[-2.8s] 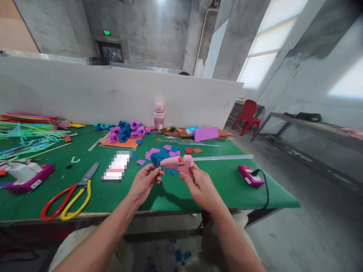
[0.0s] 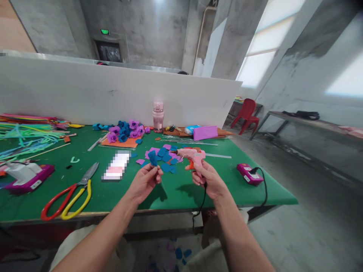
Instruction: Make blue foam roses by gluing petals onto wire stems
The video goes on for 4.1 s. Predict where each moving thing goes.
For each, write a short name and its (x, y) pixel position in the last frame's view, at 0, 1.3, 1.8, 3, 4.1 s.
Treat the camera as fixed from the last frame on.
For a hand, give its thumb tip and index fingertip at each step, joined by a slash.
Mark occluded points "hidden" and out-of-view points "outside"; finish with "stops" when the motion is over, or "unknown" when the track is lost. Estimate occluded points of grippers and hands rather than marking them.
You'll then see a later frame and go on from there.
pink hot glue gun: (193, 155) (208, 165) stops
blue foam rose on wire stem: (153, 158) (160, 158) (163, 157) stops
left hand: (158, 168)/(159, 169) (165, 168)/(161, 170) (170, 170)/(163, 172) (168, 171)/(165, 172) (169, 172)/(166, 174)
right hand: (194, 163)/(190, 163) (162, 171)/(166, 166) (161, 170)/(168, 167) (174, 164)/(172, 166) (176, 163)/(175, 166)

